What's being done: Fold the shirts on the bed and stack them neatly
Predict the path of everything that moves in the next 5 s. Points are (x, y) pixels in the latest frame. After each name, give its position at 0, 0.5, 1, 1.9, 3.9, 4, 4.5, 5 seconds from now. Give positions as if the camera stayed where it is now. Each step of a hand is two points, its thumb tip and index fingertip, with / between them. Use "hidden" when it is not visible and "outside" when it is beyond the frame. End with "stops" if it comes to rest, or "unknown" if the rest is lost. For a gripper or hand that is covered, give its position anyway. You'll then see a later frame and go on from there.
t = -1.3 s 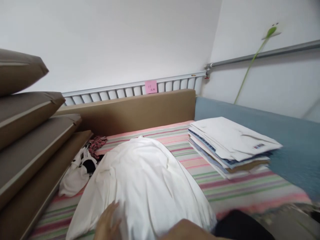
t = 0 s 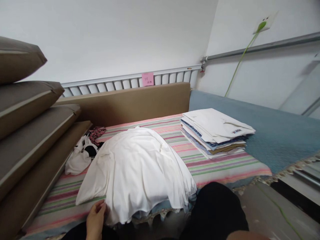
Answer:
white long-sleeved shirt: hidden hidden (140, 170) (136, 170) (136, 168) (136, 168) (138, 163) (137, 166)

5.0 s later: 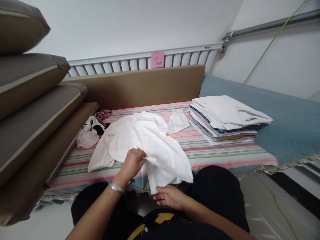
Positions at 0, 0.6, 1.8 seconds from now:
left hand: (146, 160)/(148, 160) (126, 170)/(131, 161) (115, 177)/(118, 174)
right hand: (156, 187)/(155, 189) (182, 180)/(183, 183) (189, 160)/(186, 159)

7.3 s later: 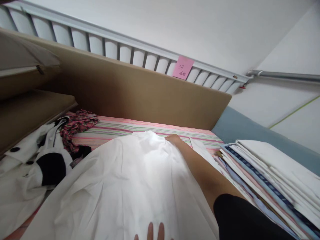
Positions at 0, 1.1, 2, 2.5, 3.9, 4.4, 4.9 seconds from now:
white long-sleeved shirt: (135, 197) (141, 211) outside outside outside (181, 229) (186, 201)
right hand: (165, 136)/(167, 138) (164, 148)/(164, 141) outside/(229, 233) outside outside unknown

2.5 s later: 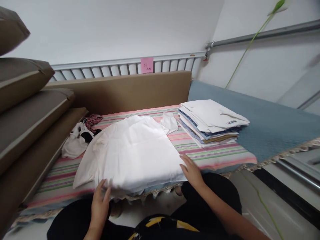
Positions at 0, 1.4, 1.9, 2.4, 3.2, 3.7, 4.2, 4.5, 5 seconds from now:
white long-sleeved shirt: (136, 153) (137, 154) (141, 144) (144, 136) (138, 141) (132, 145) (132, 149) (134, 150) (130, 150)
left hand: (111, 187)/(107, 180) (130, 177)/(130, 166) (176, 131)/(173, 127) unknown
right hand: (182, 164)/(180, 157) (168, 160)/(168, 162) unknown

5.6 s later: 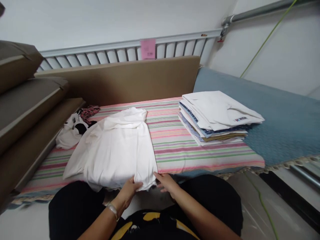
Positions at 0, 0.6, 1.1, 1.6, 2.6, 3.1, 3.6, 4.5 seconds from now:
white long-sleeved shirt: (119, 149) (119, 150) (117, 152) (124, 136) (125, 131) (126, 133) (128, 131) (123, 146)
left hand: (145, 183)/(147, 177) (144, 182)/(145, 180) (137, 183)/(140, 181) (139, 119)/(140, 118) (140, 109)/(138, 108) (145, 108)/(142, 110) (149, 109)/(146, 106) (108, 137)/(117, 131)
right hand: (155, 173)/(154, 178) (160, 190)/(159, 191) (154, 175)/(154, 179) (145, 144)/(142, 143) (143, 147)/(140, 145) unknown

